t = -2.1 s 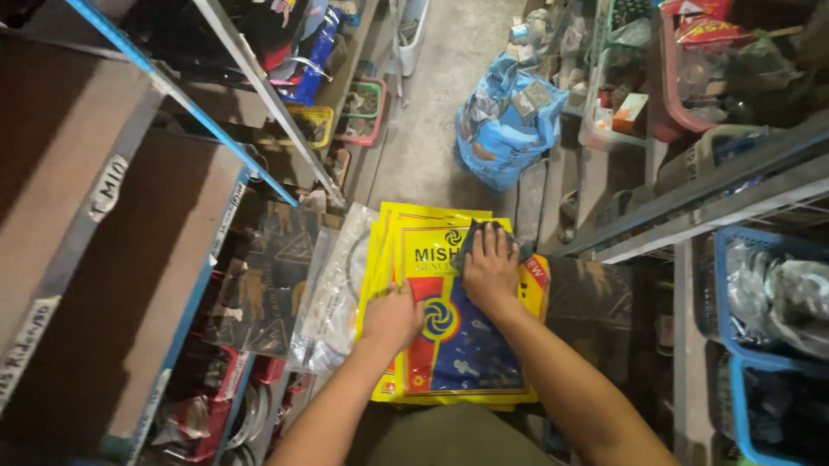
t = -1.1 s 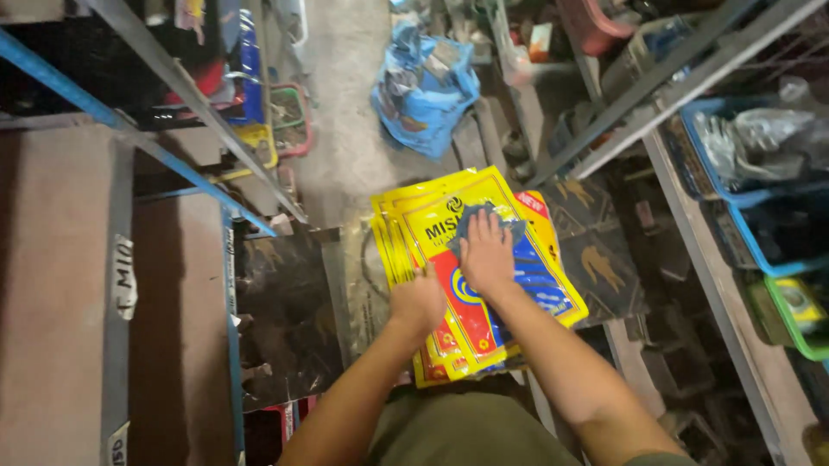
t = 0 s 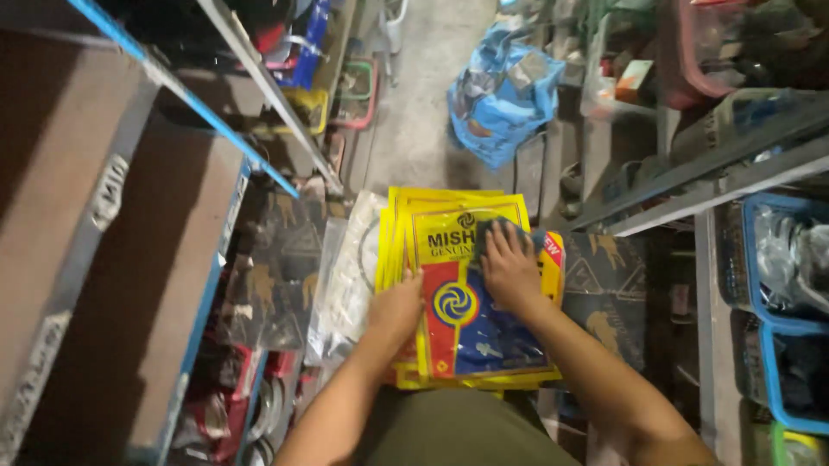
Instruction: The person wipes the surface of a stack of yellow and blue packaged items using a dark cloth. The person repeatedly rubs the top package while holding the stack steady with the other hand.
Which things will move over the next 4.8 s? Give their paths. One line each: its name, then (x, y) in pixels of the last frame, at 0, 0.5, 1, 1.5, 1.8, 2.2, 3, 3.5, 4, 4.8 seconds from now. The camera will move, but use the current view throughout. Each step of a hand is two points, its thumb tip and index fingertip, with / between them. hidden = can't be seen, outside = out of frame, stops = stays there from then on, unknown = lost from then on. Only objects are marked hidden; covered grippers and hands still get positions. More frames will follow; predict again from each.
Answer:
dark blue-grey cloth: (503, 243) (453, 245) (448, 310) (458, 227) (505, 243) (499, 319) (506, 245) (449, 251) (456, 316) (508, 235)
left hand: (417, 303)/(417, 275) (414, 293)/(406, 267) (415, 292)/(412, 271) (401, 296)/(402, 273) (400, 296)/(402, 273) (407, 298)/(406, 285) (414, 300)/(406, 271) (412, 295)/(406, 273) (422, 299)/(420, 275) (420, 312)/(401, 280)
right hand: (485, 257)/(488, 233) (438, 263)/(435, 236) (432, 330)/(421, 307) (445, 238)/(444, 214) (480, 244)/(493, 223) (473, 317)/(496, 300) (483, 257)/(493, 235) (439, 273)/(432, 248) (441, 342)/(430, 318) (486, 239)/(499, 219)

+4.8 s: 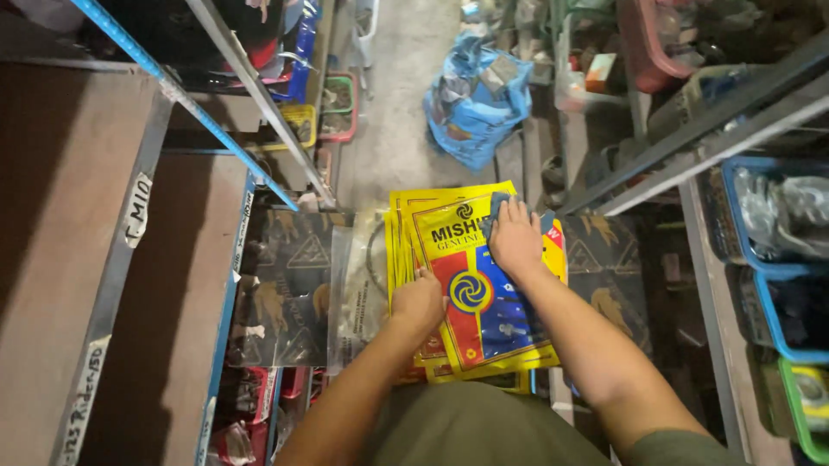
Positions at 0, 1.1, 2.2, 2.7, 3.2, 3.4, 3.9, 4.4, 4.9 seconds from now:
dark blue-grey cloth: (516, 217) (468, 299) (496, 207) (464, 245) (480, 327) (513, 336) (453, 293) (473, 217) (489, 211)
left hand: (443, 301)/(419, 273) (427, 282)/(423, 283) (439, 284)/(419, 271) (428, 288)/(419, 278) (423, 293)/(416, 271) (421, 293)/(416, 269) (413, 293)/(407, 277) (436, 287)/(417, 269) (429, 283)/(412, 270)
right hand: (496, 224)/(504, 204) (454, 320)/(446, 297) (486, 217)/(478, 198) (453, 260)/(443, 245) (469, 343)/(455, 323) (492, 350)/(487, 332) (439, 309)/(429, 293) (457, 235)/(451, 219) (478, 222)/(470, 204)

